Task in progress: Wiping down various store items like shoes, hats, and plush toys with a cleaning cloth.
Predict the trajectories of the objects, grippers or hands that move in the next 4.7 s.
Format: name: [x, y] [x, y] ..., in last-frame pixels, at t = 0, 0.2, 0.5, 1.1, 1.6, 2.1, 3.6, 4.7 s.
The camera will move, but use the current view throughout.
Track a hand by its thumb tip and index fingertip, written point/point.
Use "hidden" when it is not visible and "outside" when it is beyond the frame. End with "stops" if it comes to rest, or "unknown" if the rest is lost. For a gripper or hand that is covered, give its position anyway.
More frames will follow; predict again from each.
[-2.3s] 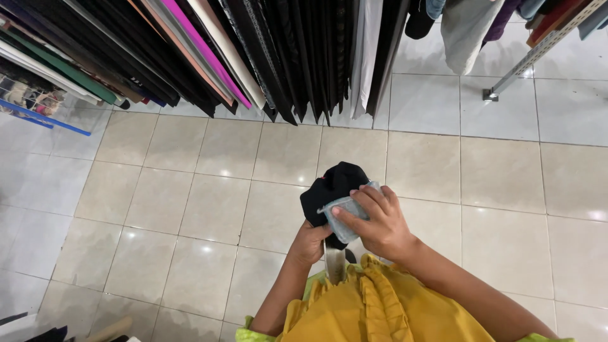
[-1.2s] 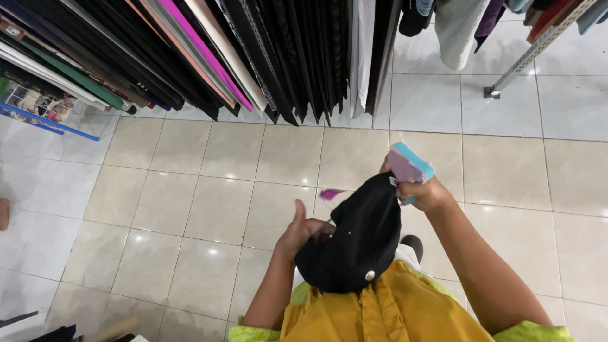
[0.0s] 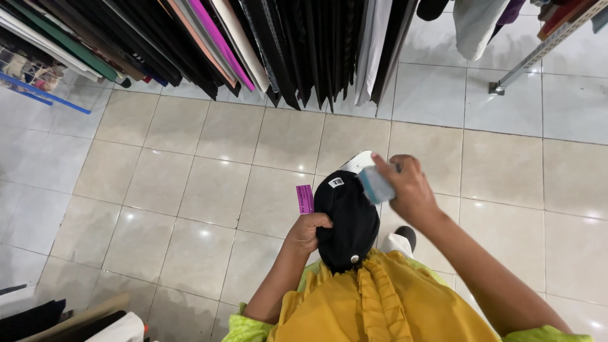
black Brooklyn cap with gold brim: [347, 217] [348, 217] [348, 225] [337, 212] [358, 185] [406, 197] [409, 204] [358, 158]
blue and pink cleaning sponge: [377, 184] [366, 190] [364, 203] [399, 176] [431, 141] [420, 159] [435, 160] [337, 163]
left hand: [329, 222]/[340, 212] [328, 222]/[339, 214] [328, 227]/[348, 210] [306, 232]/[334, 196] [324, 210]/[323, 190] [384, 175]/[379, 168] [368, 199]/[369, 196] [321, 164]/[327, 159]
right hand: [391, 190]/[367, 161] [382, 190]/[356, 167] [378, 193]/[353, 173] [393, 191]/[391, 180] [410, 155]/[412, 140] [419, 167]/[409, 146] [441, 167]/[433, 146] [346, 168]/[333, 140]

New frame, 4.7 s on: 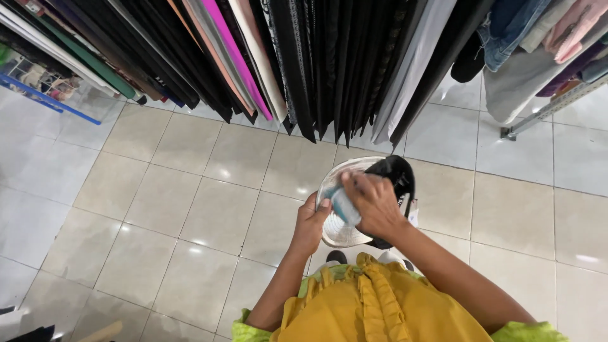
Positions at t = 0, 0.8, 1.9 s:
black Brooklyn cap with gold brim: [366, 198] [349, 206] [345, 195]
blue and pink cleaning sponge: [344, 202] [367, 163] [344, 203]
left hand: [328, 201]/[334, 195] [316, 196]/[318, 184] [306, 197]/[304, 182]
right hand: [353, 207]/[342, 179] [376, 173]/[362, 145] [357, 216]/[343, 192]

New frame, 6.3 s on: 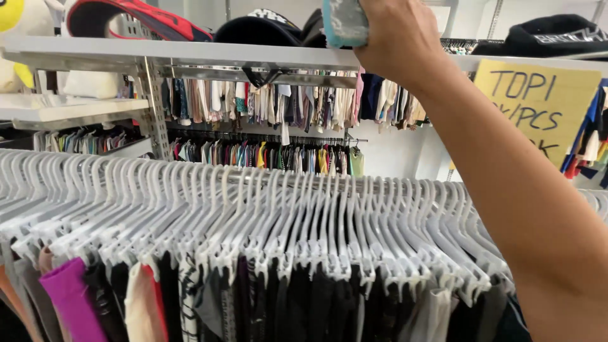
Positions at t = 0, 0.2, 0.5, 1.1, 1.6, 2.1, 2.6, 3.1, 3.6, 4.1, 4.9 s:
blue and pink cleaning sponge: [344, 21] [355, 21] [406, 15] outside outside outside outside outside outside outside outside
plain black cap with buckle strap: [317, 30] [330, 33] [361, 23] [357, 227] outside outside outside outside outside outside outside
right hand: [350, 37]/[355, 6] [362, 36]/[363, 11] [428, 15]/[425, 2] outside outside outside outside outside outside outside outside

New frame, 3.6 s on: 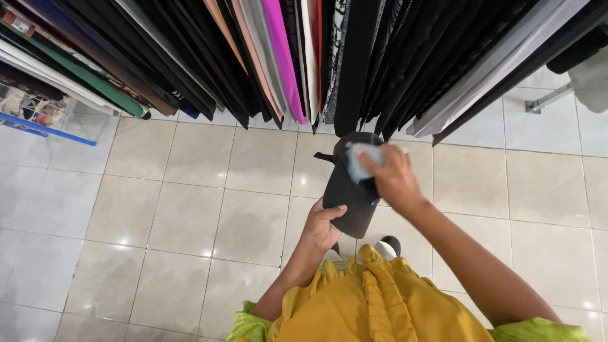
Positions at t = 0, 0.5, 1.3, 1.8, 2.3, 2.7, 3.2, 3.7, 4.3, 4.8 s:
blue and pink cleaning sponge: [364, 161] [408, 180] [359, 234] [369, 231] [369, 199] [392, 169] [386, 196] [366, 218] [361, 212] [383, 166]
plain black cap with buckle strap: [353, 184] [355, 168] [319, 190] [331, 207] [332, 210] [349, 203] [334, 211] [334, 195] [336, 195] [340, 202]
left hand: [344, 209]/[345, 188] [329, 205]/[334, 180] [337, 191]/[332, 168] [337, 194]/[348, 187] [344, 198]/[358, 170] [354, 220]/[358, 196] [319, 194]/[336, 189] [333, 200]/[344, 185] [356, 206]/[359, 200] [351, 210]/[352, 202]
right hand: [377, 171]/[355, 158] [407, 194]/[410, 161] [356, 238]/[349, 210] [368, 243]/[359, 212] [381, 206]/[359, 177] [392, 188]/[386, 156] [391, 208]/[385, 176] [380, 223]/[357, 200] [371, 201]/[359, 185] [386, 176]/[369, 154]

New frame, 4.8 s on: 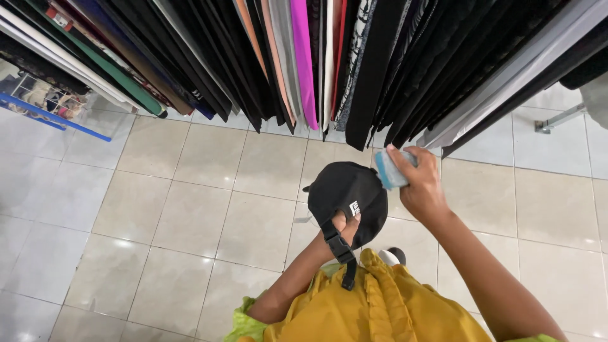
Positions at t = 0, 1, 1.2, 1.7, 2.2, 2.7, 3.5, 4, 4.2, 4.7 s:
blue and pink cleaning sponge: [392, 168] [384, 182] [393, 188] [398, 199] [404, 161] [394, 147] [377, 141] [318, 154] stops
plain black cap with buckle strap: [348, 203] [345, 204] [356, 210] [377, 218] [391, 219] [365, 204] [323, 196] [316, 198] [315, 199] [316, 183]
left hand: [358, 212]/[359, 205] [372, 240]/[370, 233] [369, 225]/[368, 206] [390, 225]/[388, 218] [415, 260]/[410, 229] [393, 247]/[397, 225] [297, 187]/[287, 170] [293, 184]/[288, 170] [294, 186]/[290, 171] [290, 184]/[281, 164]
right hand: [395, 179]/[380, 155] [382, 202]/[373, 199] [384, 208]/[374, 187] [407, 194]/[393, 178] [402, 173]/[393, 162] [382, 172]/[376, 145] [367, 150]/[373, 116] [333, 169]/[309, 146] [335, 182]/[319, 154] [323, 183]/[312, 152]

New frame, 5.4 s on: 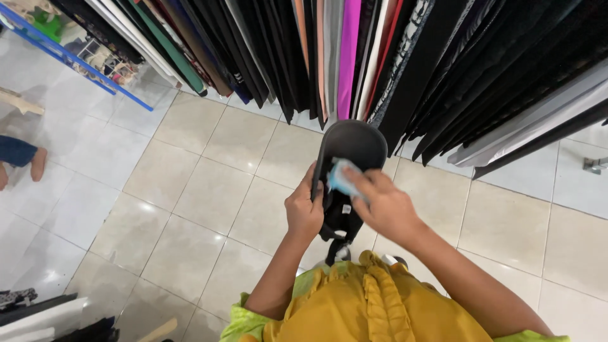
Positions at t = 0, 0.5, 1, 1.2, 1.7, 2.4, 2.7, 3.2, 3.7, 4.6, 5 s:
blue and pink cleaning sponge: [346, 179] [365, 156] [350, 191] [345, 203] [354, 178] [335, 192] [334, 209] [344, 181] [363, 162] [358, 211] [352, 162]
plain black cap with buckle strap: [348, 181] [351, 181] [366, 166] [356, 175] [350, 174] [343, 174] [352, 181] [346, 174] [350, 187] [333, 167] [348, 176]
left hand: [320, 181]/[314, 161] [323, 180]/[318, 159] [334, 186]/[326, 164] [319, 186]/[312, 167] [318, 186]/[310, 168] [312, 185]/[308, 169] [321, 185]/[315, 165] [319, 180]/[312, 160] [328, 179]/[322, 158] [308, 173]/[300, 154] [320, 177]/[311, 158]
right hand: [356, 201]/[346, 168] [364, 187]/[359, 153] [349, 191]/[349, 165] [349, 210]/[341, 188] [345, 196]/[340, 191] [342, 209]/[335, 182] [343, 221]/[335, 196] [345, 201]/[343, 173] [373, 183]/[358, 149] [372, 228]/[360, 198] [357, 185]/[357, 150]

